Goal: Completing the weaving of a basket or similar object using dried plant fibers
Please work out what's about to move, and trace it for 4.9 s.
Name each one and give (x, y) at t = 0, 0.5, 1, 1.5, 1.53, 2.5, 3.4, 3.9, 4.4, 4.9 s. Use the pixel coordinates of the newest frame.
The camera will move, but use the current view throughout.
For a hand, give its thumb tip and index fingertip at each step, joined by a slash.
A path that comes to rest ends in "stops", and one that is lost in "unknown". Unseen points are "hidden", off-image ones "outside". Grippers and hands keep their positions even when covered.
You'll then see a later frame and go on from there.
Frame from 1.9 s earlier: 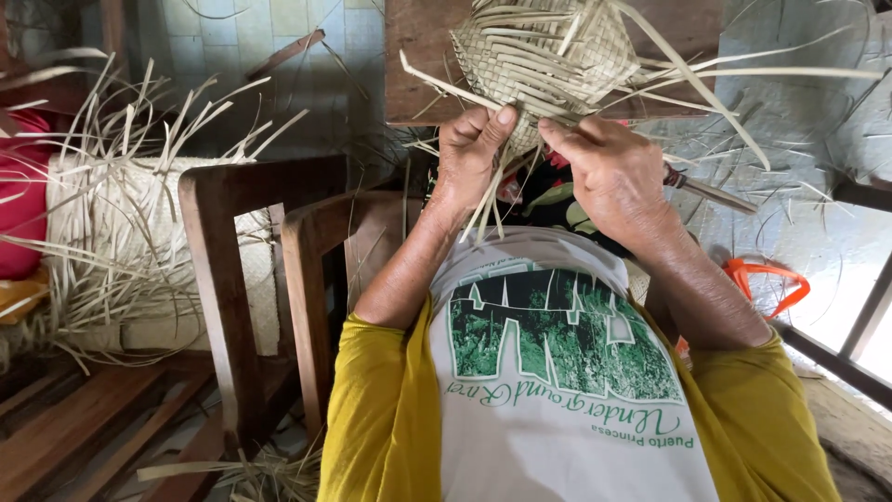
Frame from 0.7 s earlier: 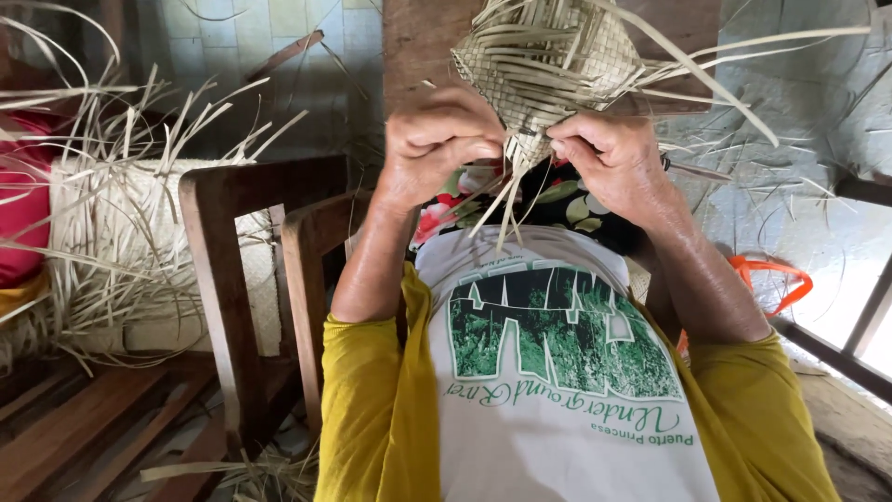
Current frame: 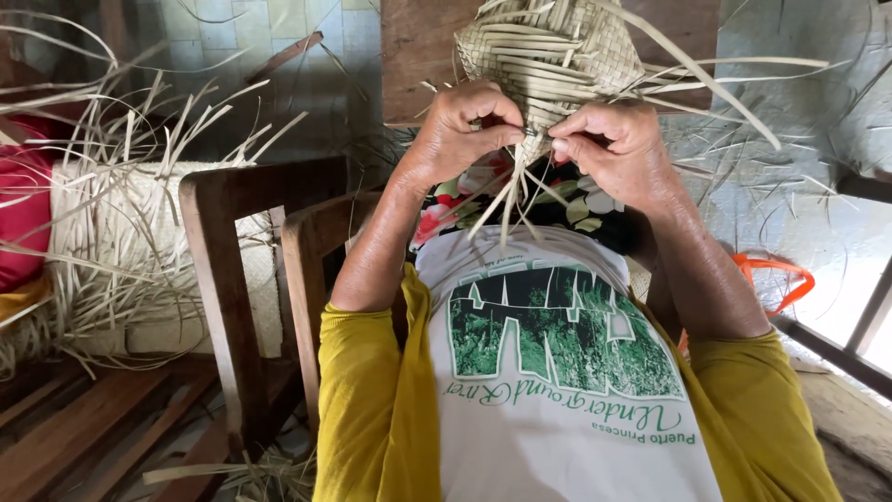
partly woven fiber basket: (548, 64) (548, 57) (551, 59) (547, 53) (546, 53) (528, 50) (538, 55) (541, 56) stops
slim metal weaving tool: (675, 169) (674, 170) (667, 171) (661, 171) (661, 171) hidden (667, 176) (673, 177) (684, 156) (660, 155)
left hand: (527, 133)/(518, 131) (531, 139)/(527, 123) (488, 128)/(495, 116) (537, 132)/(528, 124) (534, 130)/(525, 123) (532, 108)/(517, 123) (519, 125)/(525, 130) (519, 128)/(526, 127) (521, 124)/(528, 115) (533, 126)/(533, 135)
right hand: (552, 141)/(551, 136) (549, 139)/(549, 136) (564, 130)/(556, 119) (568, 139)/(538, 124) (569, 139)/(535, 123) (619, 174)/(621, 137) (556, 139)/(525, 117) (569, 143)/(532, 123) (580, 132)/(544, 128) (552, 130)/(533, 125)

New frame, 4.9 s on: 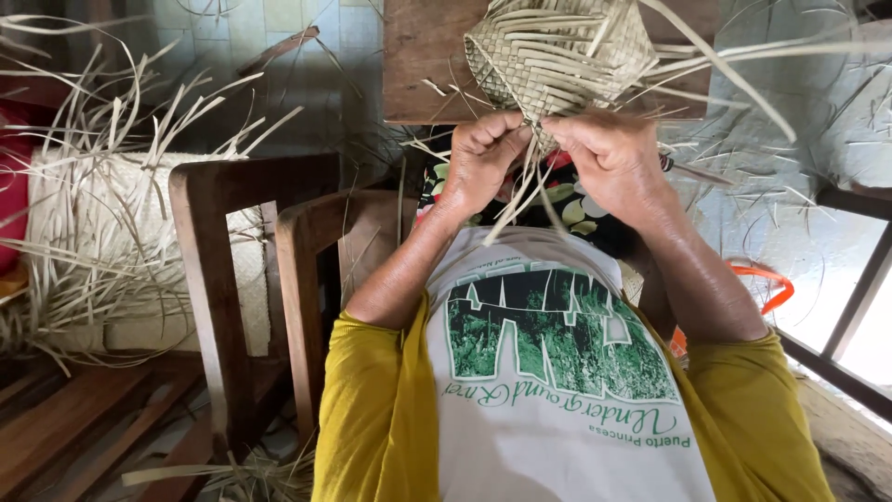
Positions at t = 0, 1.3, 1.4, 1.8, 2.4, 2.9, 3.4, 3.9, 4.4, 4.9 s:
partly woven fiber basket: (559, 56) (570, 51) (569, 50) (569, 53) (568, 55) (568, 48) (566, 48) (550, 43) stops
slim metal weaving tool: (666, 163) (676, 158) (676, 157) (681, 160) (685, 164) (686, 177) (683, 177) (682, 189) (663, 194) (677, 192)
left hand: (543, 129)/(542, 138) (533, 190)/(540, 192) (535, 164)/(539, 158) (543, 133)/(537, 124) (544, 131)/(535, 123) (525, 158)/(514, 100) (519, 125)/(519, 108) (503, 92)/(510, 99) (534, 115)/(525, 102) (494, 109)/(495, 88)
right hand: (560, 134)/(542, 128) (565, 126)/(555, 127) (569, 126)/(557, 128) (565, 129)/(554, 123) (564, 133)/(552, 126) (570, 126)/(550, 109) (561, 129)/(545, 113) (564, 131)/(535, 109) (556, 131)/(528, 104) (583, 135)/(553, 111)

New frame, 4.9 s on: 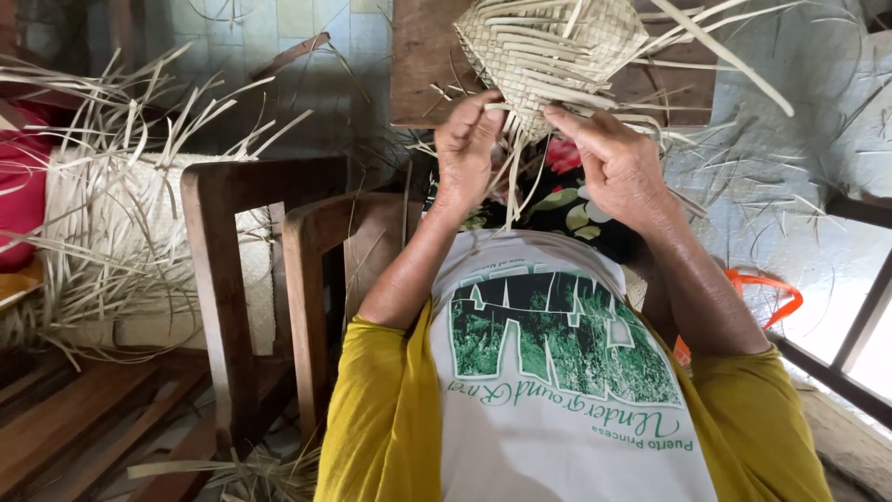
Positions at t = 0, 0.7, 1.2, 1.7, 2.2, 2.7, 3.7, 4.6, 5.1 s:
slim metal weaving tool: (677, 195) (672, 206) (675, 209) (676, 201) (698, 224) (565, 110) (554, 108) (553, 115) (574, 122)
left hand: (497, 113)/(498, 92) (525, 105)/(523, 102) (522, 111)/(505, 101) (512, 102)/(499, 90) (514, 104)/(498, 92) (509, 125)/(510, 101) (509, 119)/(503, 99) (520, 111)/(509, 103) (518, 129)/(512, 97)
right hand: (585, 139)/(554, 115) (572, 136)/(539, 111) (574, 138)/(551, 112) (610, 157)/(563, 124) (600, 167)/(609, 119) (540, 113)/(570, 116) (535, 116)/(558, 122) (548, 123)/(564, 126) (543, 131)/(553, 129)

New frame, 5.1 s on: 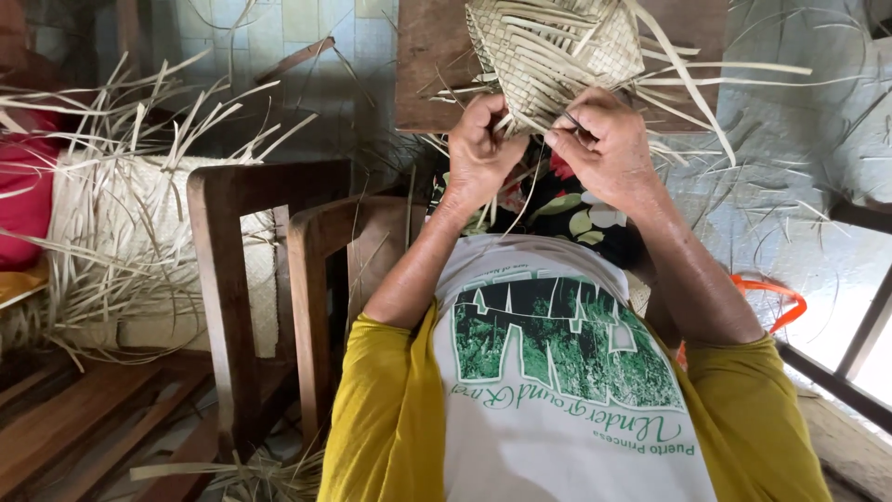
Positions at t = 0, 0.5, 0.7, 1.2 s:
slim metal weaving tool: (578, 127) (574, 116) (573, 111) (671, 177)
left hand: (522, 134)/(517, 102) (527, 120)/(521, 126) (505, 112)/(504, 142) (507, 108)/(506, 133)
right hand: (547, 135)/(557, 134) (555, 145)/(546, 149) (580, 125)/(571, 124) (567, 136)/(541, 122)

